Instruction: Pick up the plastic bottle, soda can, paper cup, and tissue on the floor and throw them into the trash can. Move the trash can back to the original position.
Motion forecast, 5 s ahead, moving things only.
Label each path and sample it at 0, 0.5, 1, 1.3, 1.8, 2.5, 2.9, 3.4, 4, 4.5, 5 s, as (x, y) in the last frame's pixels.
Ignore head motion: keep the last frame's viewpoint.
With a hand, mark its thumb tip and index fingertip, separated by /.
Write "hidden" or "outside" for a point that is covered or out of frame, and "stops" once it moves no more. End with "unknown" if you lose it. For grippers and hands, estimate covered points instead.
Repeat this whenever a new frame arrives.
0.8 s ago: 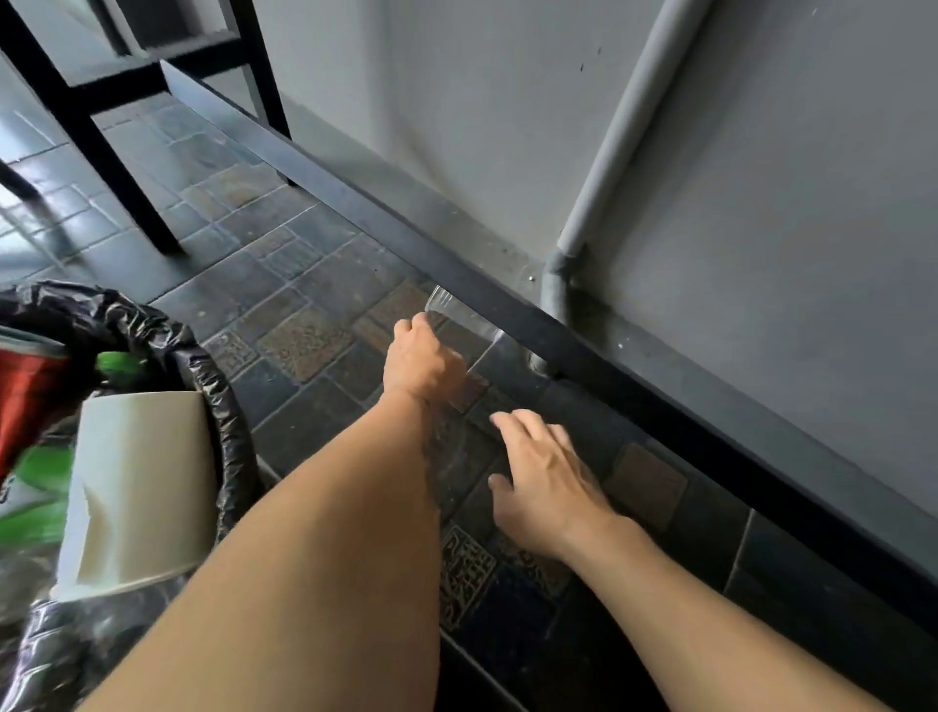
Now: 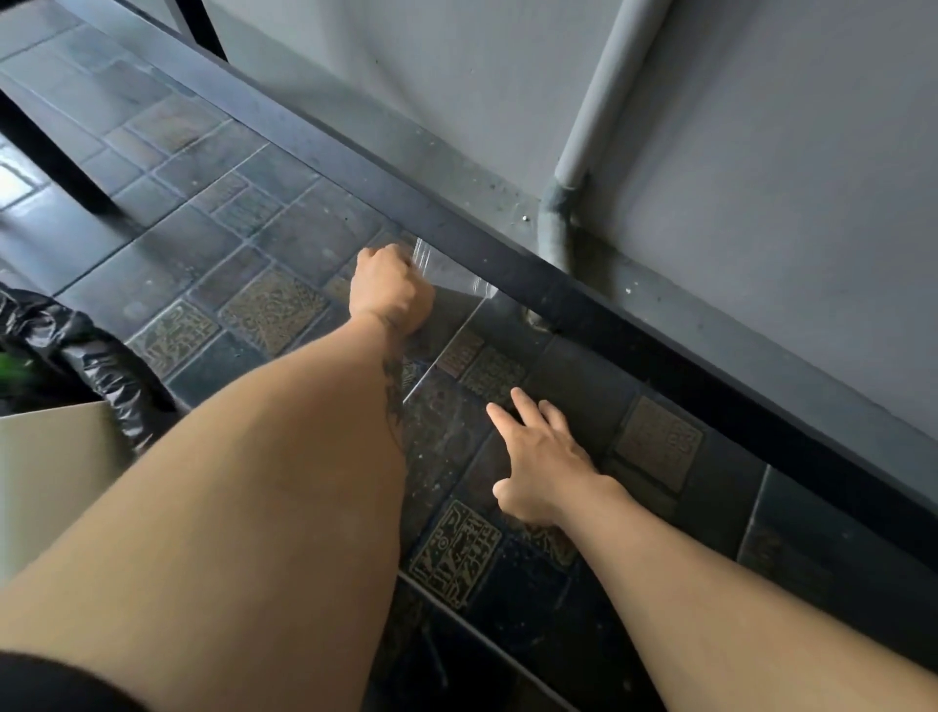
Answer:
clear plastic cup: (448, 273) (452, 377) (464, 429) (144, 315) outside outside outside hidden hidden hidden hidden
trash can with black liner: (59, 440) (59, 440) (59, 440) (59, 440) (59, 440) (118, 488) (116, 559) hidden hidden hidden hidden
left hand: (411, 272)/(412, 274) (406, 343)/(400, 334) (411, 369)/(398, 383) unknown
right hand: (510, 479)/(493, 397) (507, 486)/(517, 411) (459, 488)/(475, 404) (178, 429)/(205, 288) outside (74, 473)/(69, 333) outside unknown

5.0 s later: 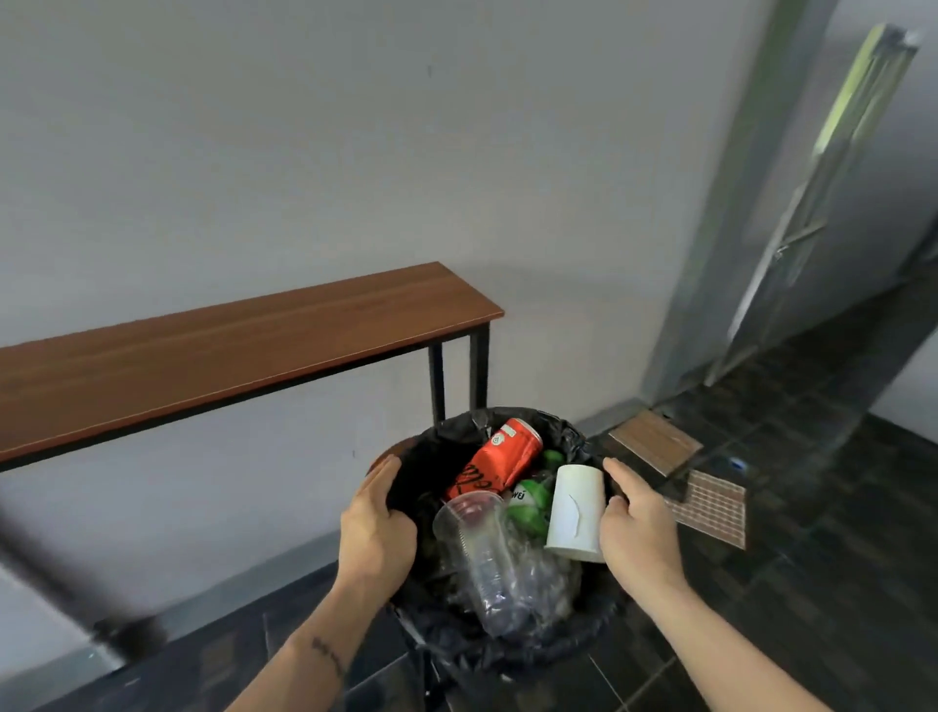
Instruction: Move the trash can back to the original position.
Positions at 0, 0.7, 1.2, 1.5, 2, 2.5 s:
clear plastic cup: (485, 558) (658, 404) (625, 362) (593, 393) (533, 481) (520, 504)
trash can with black liner: (506, 540) (677, 390) (636, 346) (599, 373) (537, 463) (525, 489)
left hand: (385, 524)/(400, 457) (597, 375)/(599, 344) (580, 343)/(575, 324) (556, 384)/(542, 365) (506, 486)/(491, 468) (501, 513)/(484, 503)
right hand: (618, 496)/(603, 455) (748, 368)/(739, 349) (684, 337)/(678, 326) (634, 365)/(625, 353) (559, 449)/(553, 439) (542, 469)/(534, 460)

